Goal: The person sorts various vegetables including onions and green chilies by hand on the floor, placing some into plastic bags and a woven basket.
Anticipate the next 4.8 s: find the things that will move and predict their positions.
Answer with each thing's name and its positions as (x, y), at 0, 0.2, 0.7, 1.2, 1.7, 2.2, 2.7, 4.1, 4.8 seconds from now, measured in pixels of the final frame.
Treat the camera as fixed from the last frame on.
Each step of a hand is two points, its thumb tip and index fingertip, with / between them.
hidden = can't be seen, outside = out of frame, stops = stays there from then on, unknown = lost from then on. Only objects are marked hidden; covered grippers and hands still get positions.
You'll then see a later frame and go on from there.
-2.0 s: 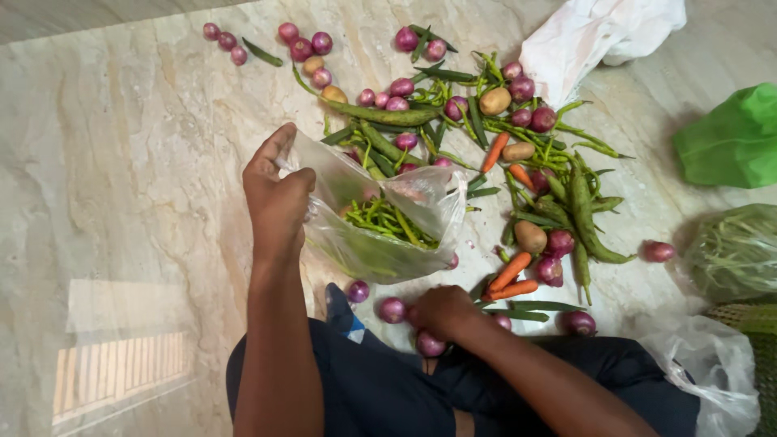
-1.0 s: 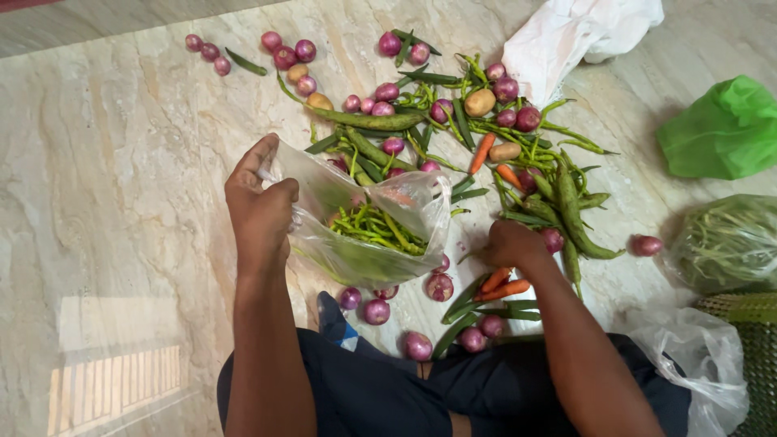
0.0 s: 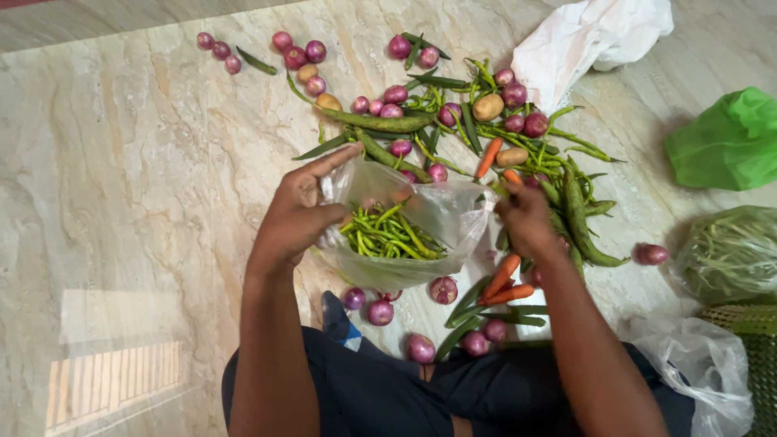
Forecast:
clear plastic bag of green chilies: (401, 226) (414, 231) (419, 232) (415, 226) (416, 229) (421, 229) (416, 223) (392, 232) (396, 232)
long curved green bean pod: (577, 221) (577, 221) (577, 221) (577, 221) (577, 221) hidden hidden (544, 211) (509, 184)
small bunch of green chilies: (510, 194) (528, 170) (437, 220) hidden hidden hidden hidden hidden hidden
long green chili: hidden hidden hidden hidden (544, 195) (533, 164) hidden hidden hidden
left hand: (344, 217)/(362, 147) (362, 226)/(384, 158) (373, 225)/(393, 155) (370, 204)/(371, 146) (369, 206)/(372, 146) (379, 216)/(394, 154) (363, 203)/(367, 148) (336, 186)/(333, 137) (338, 190)/(338, 141)
right hand: (497, 202)/(494, 186) (521, 184)/(512, 172) (474, 214)/(466, 202) (510, 211)/(506, 196) (510, 206)/(511, 202) (515, 189)/(532, 183) (540, 167)/(542, 160) (558, 234)/(559, 213) (533, 191)/(532, 168)

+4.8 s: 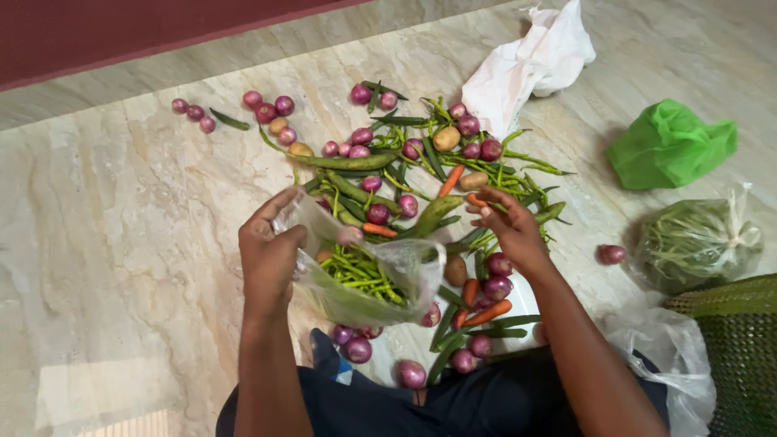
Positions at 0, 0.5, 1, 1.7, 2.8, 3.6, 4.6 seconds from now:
clear plastic bag of green chilies: (362, 267) (356, 267) (359, 268) (359, 267) (365, 272) (381, 287) (374, 269)
bunch of green chilies: hidden hidden hidden (505, 241) (499, 232) (409, 273) hidden
left hand: (303, 235)/(299, 191) (297, 236)/(289, 191) (301, 234)/(294, 190) (300, 236)/(293, 191) (325, 237)/(315, 190) (388, 276)/(399, 205) (315, 246)/(314, 192)
right hand: (485, 212)/(481, 192) (500, 260)/(479, 234) (483, 273)/(471, 251) (473, 286)/(471, 262) (506, 233)/(504, 225) (439, 243)/(395, 241) (522, 253)/(518, 245)

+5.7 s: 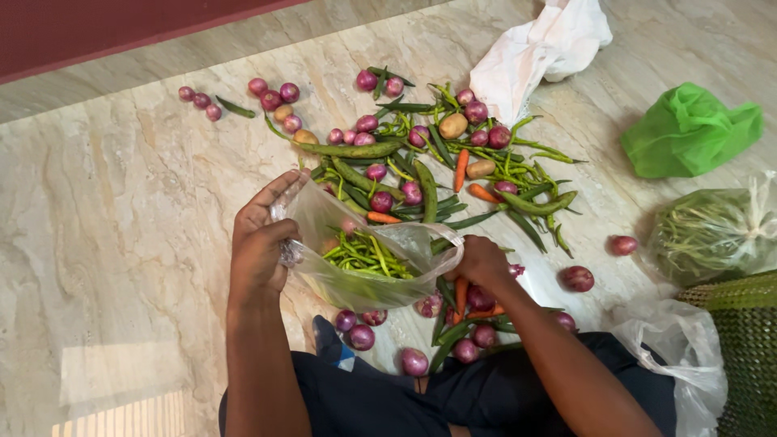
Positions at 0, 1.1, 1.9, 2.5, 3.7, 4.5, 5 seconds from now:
clear plastic bag of green chilies: (368, 252) (407, 269) (392, 256) (397, 254) (388, 269) stops
thick green bean pod: (540, 208) (540, 208) (526, 199) (516, 194) (452, 236) (431, 215) (424, 232)
small orange carrot: (484, 194) (484, 194) (484, 194) (484, 194) hidden (476, 199) (467, 210)
left hand: (296, 229)/(298, 174) (383, 264)/(401, 193) (341, 236)/(342, 180) (345, 230)/(343, 180) stops
right hand: (450, 275)/(459, 258) (477, 211)/(464, 223) (511, 197)/(510, 190) (514, 220)/(528, 208) (472, 212)/(465, 196) (458, 229)/(448, 202) (467, 248)/(464, 230)

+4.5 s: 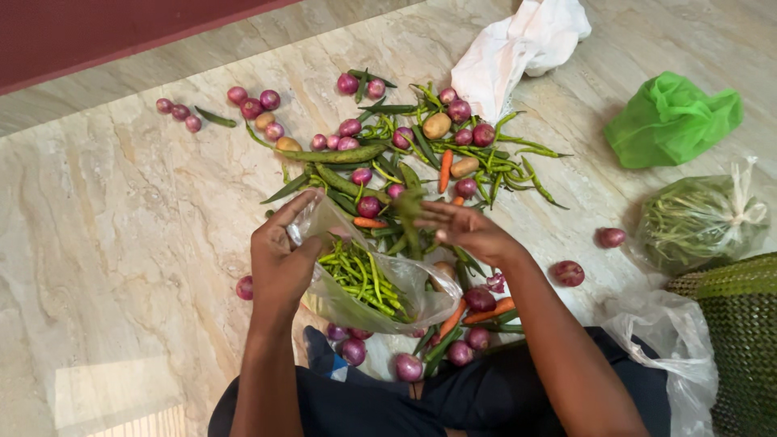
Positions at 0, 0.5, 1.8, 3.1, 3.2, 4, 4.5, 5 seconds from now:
thick green bean pod: (409, 221) (402, 238) stops
small orange carrot: (458, 202) (448, 215) stops
handful of green chilies: hidden hidden (477, 241) (481, 231) (482, 232) (490, 237) (491, 182) (481, 189)
right hand: (440, 233)/(429, 206) (452, 250)/(449, 232) (486, 264)/(482, 221) (492, 255)/(494, 238) (492, 249)/(495, 243) (495, 252)/(497, 243) (480, 198)/(494, 157) (489, 224)/(484, 196)

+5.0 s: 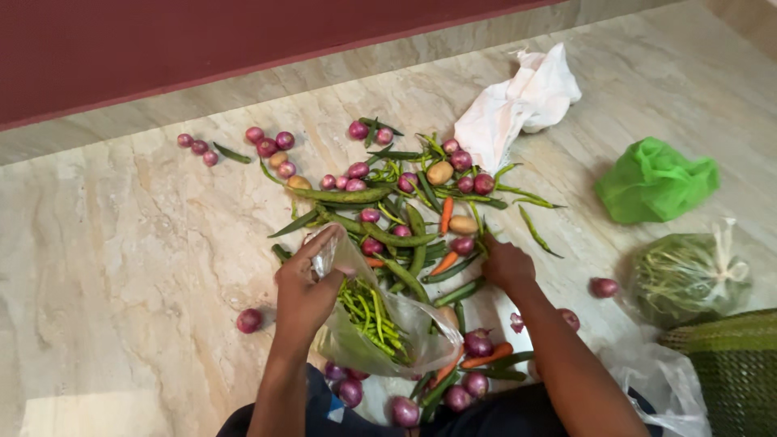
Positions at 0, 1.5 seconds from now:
clear plastic bag of green chilies: (379, 313) (370, 340)
handful of green chilies: (483, 231) (484, 291)
left hand: (339, 271)/(337, 226) (357, 322)/(370, 256)
right hand: (490, 265)/(486, 237) (489, 282)/(465, 292)

